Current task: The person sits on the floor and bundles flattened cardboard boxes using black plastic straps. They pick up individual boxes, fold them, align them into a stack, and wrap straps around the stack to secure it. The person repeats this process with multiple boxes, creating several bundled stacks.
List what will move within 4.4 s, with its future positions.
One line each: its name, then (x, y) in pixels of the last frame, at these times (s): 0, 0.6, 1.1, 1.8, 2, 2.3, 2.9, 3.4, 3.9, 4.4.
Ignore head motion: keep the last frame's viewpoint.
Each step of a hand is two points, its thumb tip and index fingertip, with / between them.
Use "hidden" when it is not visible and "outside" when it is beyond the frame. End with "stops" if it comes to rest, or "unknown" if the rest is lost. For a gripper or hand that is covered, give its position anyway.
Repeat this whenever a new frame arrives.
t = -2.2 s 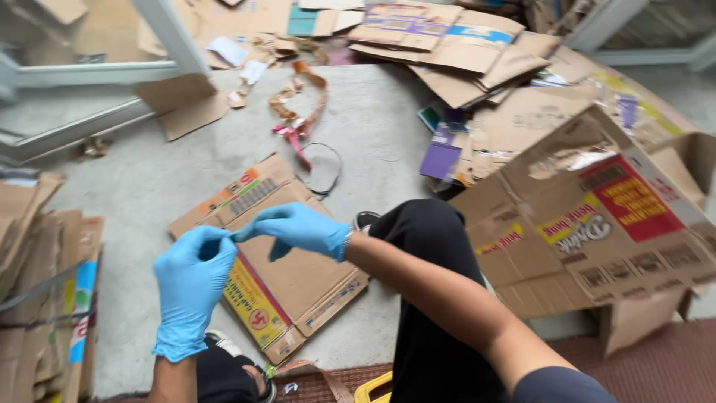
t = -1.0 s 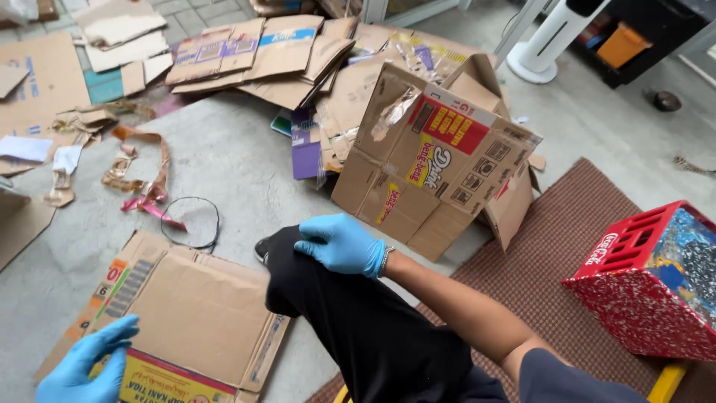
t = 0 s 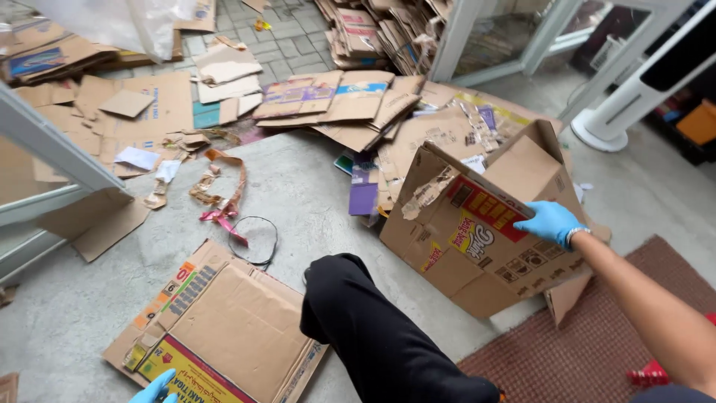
flattened Beng-Beng / Champion cardboard: (481, 235) (367, 116) (187, 232) (220, 277) (229, 249) (241, 241) (49, 351) (207, 348) (212, 345) (214, 345)
left hand: (179, 390)/(176, 368) outside/(102, 385) outside outside outside outside/(40, 396) outside outside outside outside
right hand: (515, 223)/(510, 213) (470, 108)/(480, 93) (345, 166)/(338, 152) (294, 249)/(298, 219) (289, 249)/(288, 217) (278, 246)/(286, 223) (139, 344)/(112, 334) (264, 348)/(237, 355) (282, 353)/(257, 354) (282, 354)/(263, 355)

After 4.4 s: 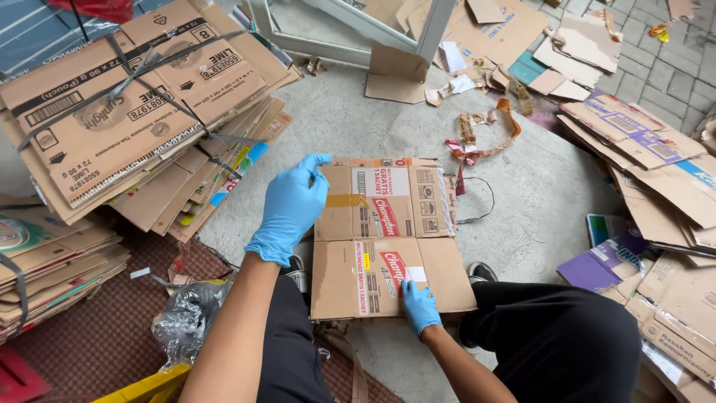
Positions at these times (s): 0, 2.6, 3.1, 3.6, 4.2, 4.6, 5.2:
flattened Beng-Beng / Champion cardboard: (388, 237) (402, 244) stops
flattened brown box with white shipping label: hidden (701, 349) outside outside (563, 184) (439, 230) (409, 234)
right hand: (420, 298)/(410, 284) outside/(682, 398) outside outside outside (526, 273)/(494, 276) (478, 269)/(458, 260)

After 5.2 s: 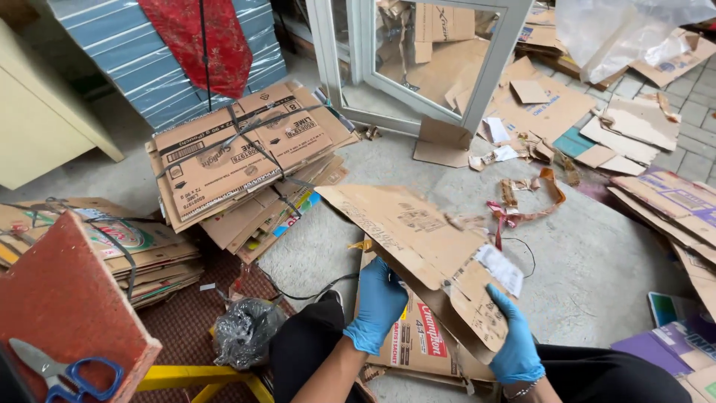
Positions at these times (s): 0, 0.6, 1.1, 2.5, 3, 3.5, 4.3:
flattened brown box with white shipping label: (431, 257) (479, 260) (456, 242) (442, 280) (475, 257) (377, 166) (427, 258)
left hand: (394, 272)/(399, 274) (450, 297)/(458, 293) (415, 260)/(417, 271) (490, 282)/(514, 284) (453, 264)/(461, 259) (419, 245)/(389, 229) (412, 377)/(423, 345)
right hand: (489, 290)/(474, 284) (525, 274)/(500, 265) (497, 302)/(545, 268) (498, 298)/(516, 281) (477, 329)/(476, 301) (476, 312)/(424, 309) (453, 337)/(469, 333)

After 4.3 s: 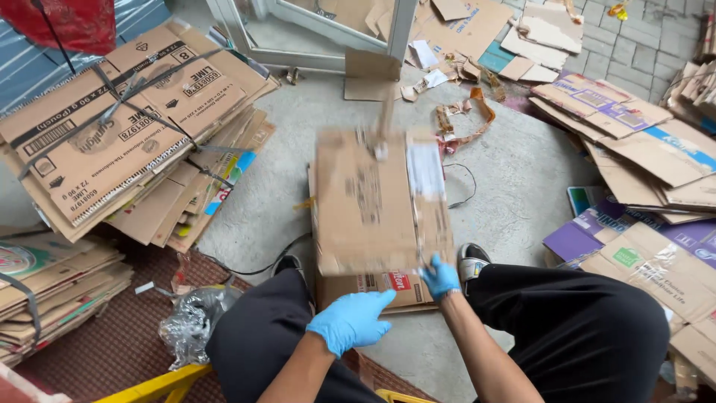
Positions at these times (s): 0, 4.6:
flattened brown box with white shipping label: (380, 201) (388, 243)
flattened brown box with green logo: (654, 274) outside
left hand: (390, 325)/(394, 290) (447, 263)/(437, 207)
right hand: (417, 270)/(431, 263) outside

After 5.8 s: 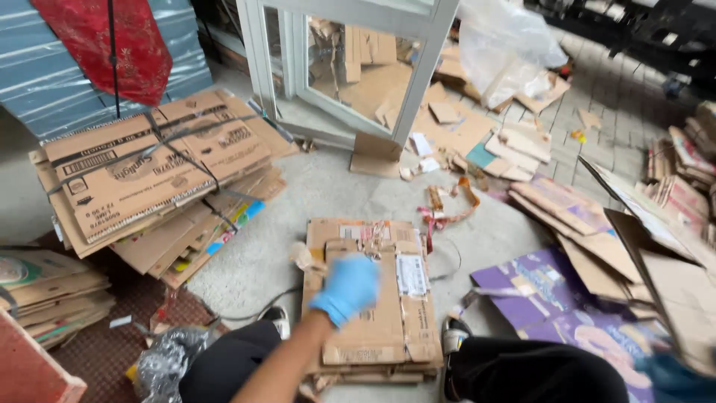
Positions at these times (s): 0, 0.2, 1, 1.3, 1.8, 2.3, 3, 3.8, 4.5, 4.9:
flattened brown box with green logo: (660, 257) (605, 261) (388, 301) stops
strip of brown packing tape: (308, 263) (312, 286) outside (377, 346) (400, 272) (457, 252) (461, 243) (445, 257) (432, 265) (434, 211)
right hand: (631, 310)/(618, 321) (580, 325)/(539, 321) (345, 356)/(340, 364) (387, 319)/(363, 335) (441, 291)/(433, 298) (472, 262)/(466, 250) (474, 246)/(464, 231) (459, 254)/(453, 243) (457, 250)/(449, 236) (453, 255)/(454, 237)

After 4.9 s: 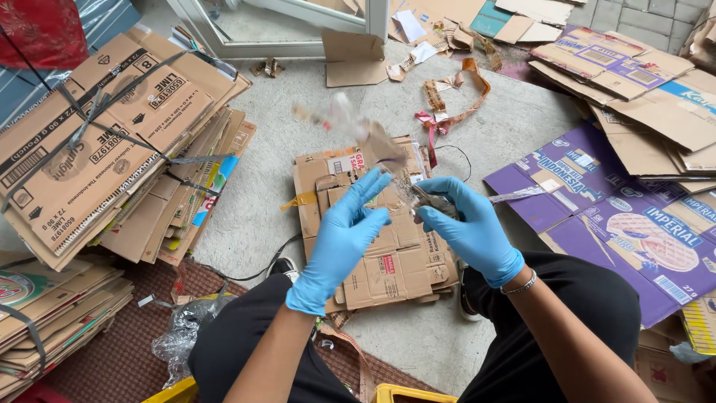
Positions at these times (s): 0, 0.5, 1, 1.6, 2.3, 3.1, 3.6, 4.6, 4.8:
strip of brown packing tape: (386, 157) (419, 215) (410, 234) (414, 192) (375, 178) (398, 209) (382, 210) (370, 218) (367, 218)
left hand: (387, 215)/(381, 168) (411, 221)/(413, 216) (392, 217)/(403, 215) (400, 225)/(407, 193) (336, 192)/(340, 195) (391, 219)/(395, 213) (381, 230)/(367, 194) (361, 217)/(363, 211) (352, 218)/(357, 215)
right hand: (418, 210)/(418, 186) (429, 204)/(425, 187) (424, 208)/(414, 169) (404, 212)/(411, 193) (440, 182)/(433, 166) (403, 205)/(390, 199) (389, 201)/(380, 191) (377, 222)/(369, 203) (377, 220)/(370, 197)

